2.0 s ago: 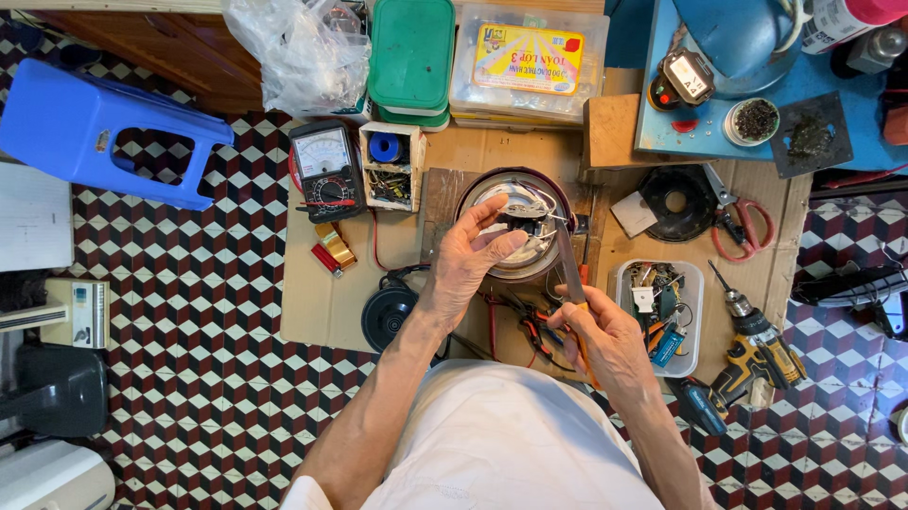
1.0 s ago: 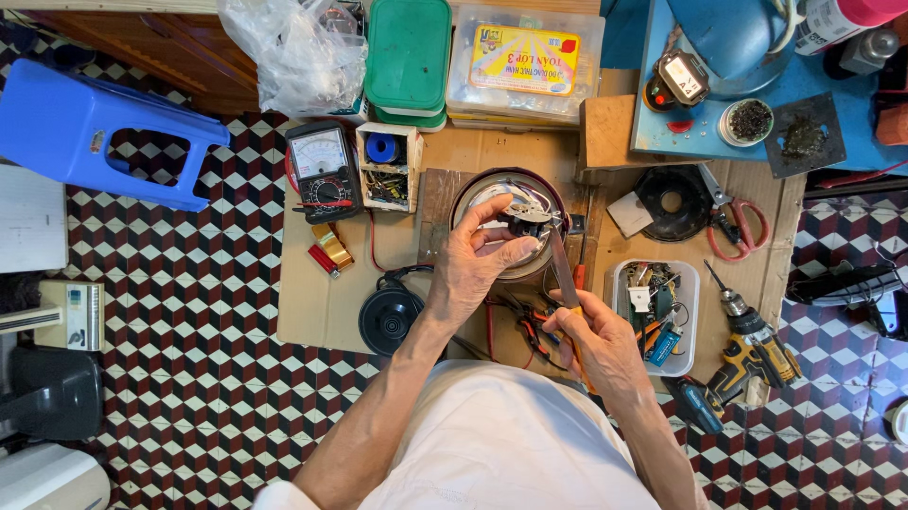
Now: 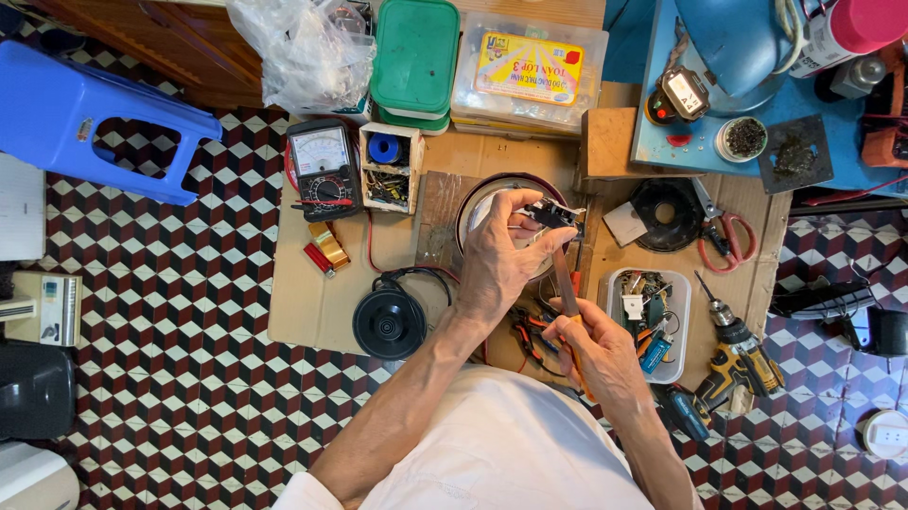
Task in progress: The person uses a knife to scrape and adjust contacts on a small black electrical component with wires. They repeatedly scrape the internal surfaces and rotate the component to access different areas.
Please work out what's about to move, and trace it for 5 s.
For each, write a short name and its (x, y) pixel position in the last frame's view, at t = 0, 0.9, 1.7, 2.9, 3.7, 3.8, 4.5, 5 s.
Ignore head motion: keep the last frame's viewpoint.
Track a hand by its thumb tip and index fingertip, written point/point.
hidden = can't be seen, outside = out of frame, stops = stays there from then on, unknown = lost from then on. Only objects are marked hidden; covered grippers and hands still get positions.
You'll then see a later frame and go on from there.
small black electrical component with wires: (552, 215) (540, 214) (540, 224) (529, 229) (523, 227) (520, 227) (514, 220) (512, 220)
knife with orange wooden handle: (570, 309) (604, 276) (606, 271) (585, 261) (579, 259) (579, 262) (601, 269) (602, 272)
left hand: (570, 236)/(540, 201) (549, 236)/(532, 205) (547, 241)/(529, 210) (537, 241)/(516, 211) (536, 242)/(513, 214) (534, 240)/(511, 212) (513, 231)/(499, 208) (508, 227)/(497, 210)
right hand: (564, 319)/(553, 306) (605, 304)/(605, 272) (598, 281)/(599, 260) (576, 274)/(586, 267) (570, 272)/(585, 270) (575, 278)/(589, 273) (600, 282)/(607, 271) (600, 285)/(604, 266)

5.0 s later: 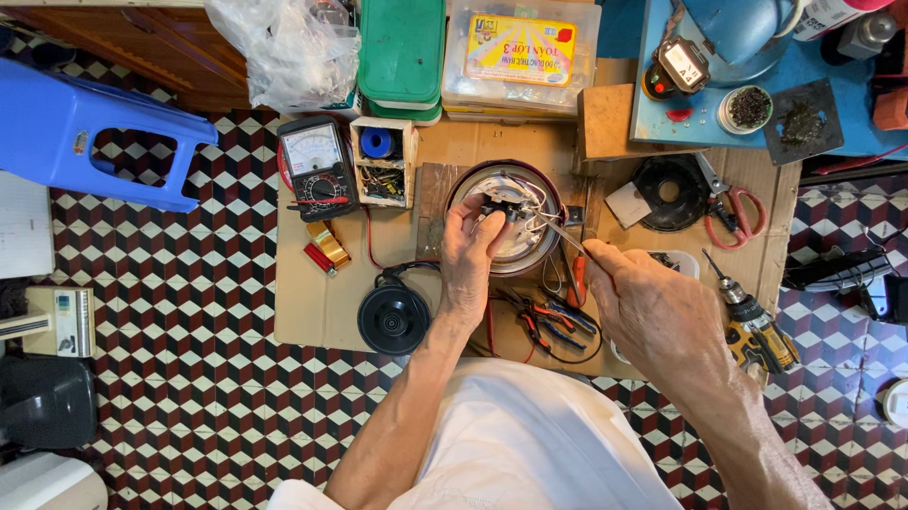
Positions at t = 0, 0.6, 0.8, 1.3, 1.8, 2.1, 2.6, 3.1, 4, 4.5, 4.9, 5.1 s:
knife with orange wooden handle: (592, 256) (585, 253) (583, 251) (587, 249) (590, 242) (591, 243) (587, 247) (584, 246) (594, 246) (592, 246) (575, 246) (573, 239)
left hand: (495, 216)/(484, 199) (506, 223)/(487, 198) (509, 224)/(490, 199) (508, 228)/(492, 200) (517, 231)/(499, 202) (518, 232)/(501, 202) (517, 231)/(498, 202) (513, 230)/(497, 202) (479, 206)/(475, 184) (476, 204)/(476, 181) (499, 213)/(475, 181) (500, 216)/(473, 182)
right hand: (590, 270)/(594, 251) (585, 268)/(589, 249) (585, 267)/(590, 247) (587, 262)/(592, 255) (601, 279)/(604, 250) (600, 268)/(600, 242) (578, 251)/(591, 258) (577, 249)/(579, 254) (598, 264)/(594, 241) (595, 261)/(586, 238) (581, 264)/(574, 240) (576, 254)/(576, 239)

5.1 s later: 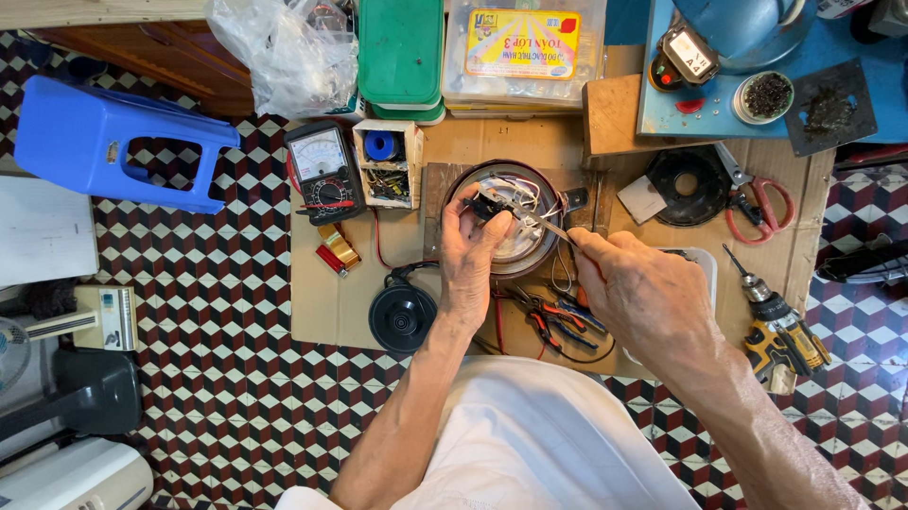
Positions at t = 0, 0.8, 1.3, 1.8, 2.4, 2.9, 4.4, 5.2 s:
small black electrical component with wires: (487, 207) (487, 204) (488, 205) (487, 203) (490, 207) (493, 205) (502, 209) (503, 220)
left hand: (502, 220)/(477, 185) (499, 218)/(476, 187) (500, 221)/(480, 188) (500, 221)/(480, 189) (499, 222)/(481, 192) (506, 221)/(487, 191) (517, 227)/(494, 196) (513, 238)/(496, 211)
right hand: (579, 260)/(580, 243) (565, 268)/(564, 238) (567, 259)/(581, 259) (572, 279)/(571, 242) (555, 243)/(559, 251) (579, 269)/(577, 235) (583, 271)/(595, 260) (561, 268)/(572, 265)

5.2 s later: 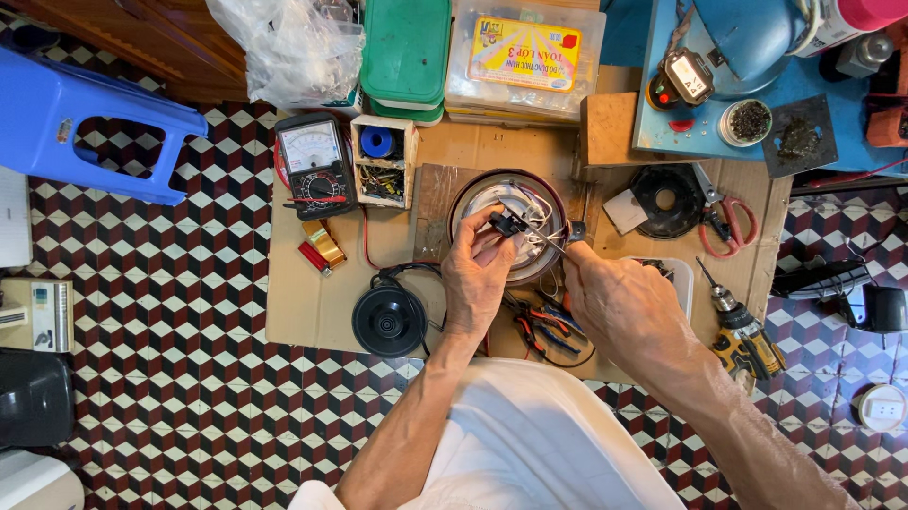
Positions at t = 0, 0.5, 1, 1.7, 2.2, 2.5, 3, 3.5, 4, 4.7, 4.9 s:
small black electrical component with wires: (506, 222) (503, 219) (497, 215) (502, 220) (509, 223) (505, 224) (528, 211) (505, 226) (509, 230) stops
knife with orange wooden handle: (570, 256) (572, 258) (580, 265) (572, 256) (592, 223) (543, 210) (557, 187) (544, 201) (528, 215) (549, 211) (549, 215)
left hand: (517, 240)/(500, 212) (516, 237)/(498, 210) (507, 228)/(488, 203) (512, 235)/(494, 208) (518, 245)/(500, 212) (516, 245)/(502, 212) (543, 241)/(504, 182) (496, 244)/(490, 210) (485, 240)/(498, 218) (517, 258)/(504, 215) (525, 257)/(506, 214)
right hand: (569, 271)/(578, 268) (571, 269)/(583, 269) (579, 276)/(588, 279) (595, 284)/(589, 253) (576, 242)/(574, 233) (522, 225)/(517, 219) (549, 190)/(535, 194) (520, 231)/(520, 196) (504, 257)/(509, 203) (531, 243)/(525, 217) (534, 239)/(532, 216)

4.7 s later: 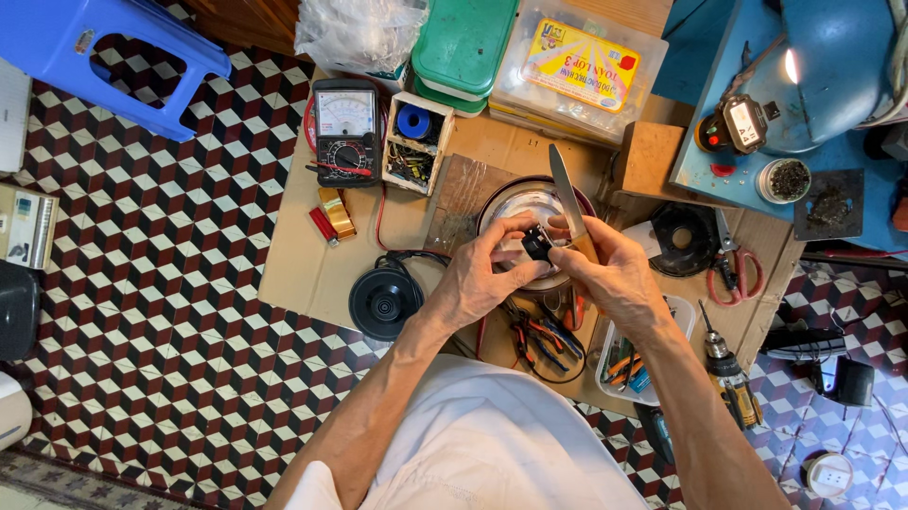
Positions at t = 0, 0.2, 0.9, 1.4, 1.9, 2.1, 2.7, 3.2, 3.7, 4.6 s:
knife with orange wooden handle: (577, 227) (578, 230) (585, 303) (588, 303) (589, 305) (589, 306) (592, 307) (587, 302) (584, 302) (584, 314)
left hand: (537, 266)/(531, 221) (545, 267)/(533, 221) (547, 271)/(532, 232) (558, 274)/(535, 240) (559, 273)/(536, 242) (560, 273)/(536, 243) (559, 272)/(535, 240) (559, 273)/(536, 240) (553, 271)/(535, 239) (556, 265)/(539, 235)
right hand: (554, 254)/(551, 227) (559, 251)/(558, 227) (585, 317)/(583, 292) (586, 314)/(588, 304) (594, 317)/(596, 315) (593, 318)/(593, 313) (596, 317)/(592, 321) (594, 303)/(586, 326) (587, 304)/(574, 330) (587, 297)/(558, 323)

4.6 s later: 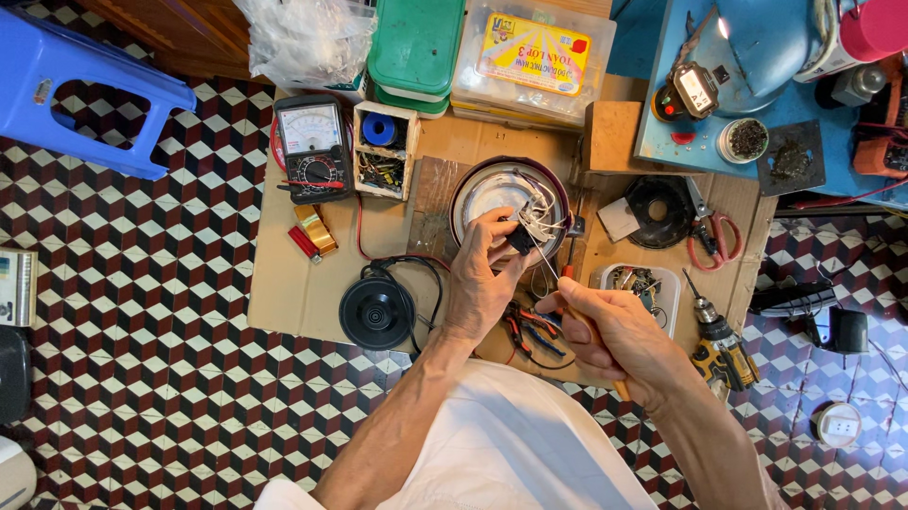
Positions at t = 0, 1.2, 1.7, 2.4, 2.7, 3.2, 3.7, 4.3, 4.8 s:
small black electrical component with wires: (522, 238) (520, 226) (521, 216) (517, 219) (516, 222) (527, 229) stops
knife with orange wooden handle: (569, 297) (585, 205) (562, 195) (585, 278) (580, 279) (587, 291) (584, 286) (591, 282) (596, 277)
left hand: (535, 253)/(515, 226) (529, 247)/(512, 212) (527, 245)/(511, 201) (528, 238)/(508, 202) (529, 242)/(508, 205) (533, 248)/(518, 209) stops
right hand: (569, 280)/(545, 310) (558, 234)/(552, 218) (542, 217)/(530, 206) (593, 294)/(583, 277) (586, 295)/(581, 280) (584, 297)/(595, 307) (580, 289)/(571, 311) (584, 290)/(594, 303) (623, 302)/(627, 295)

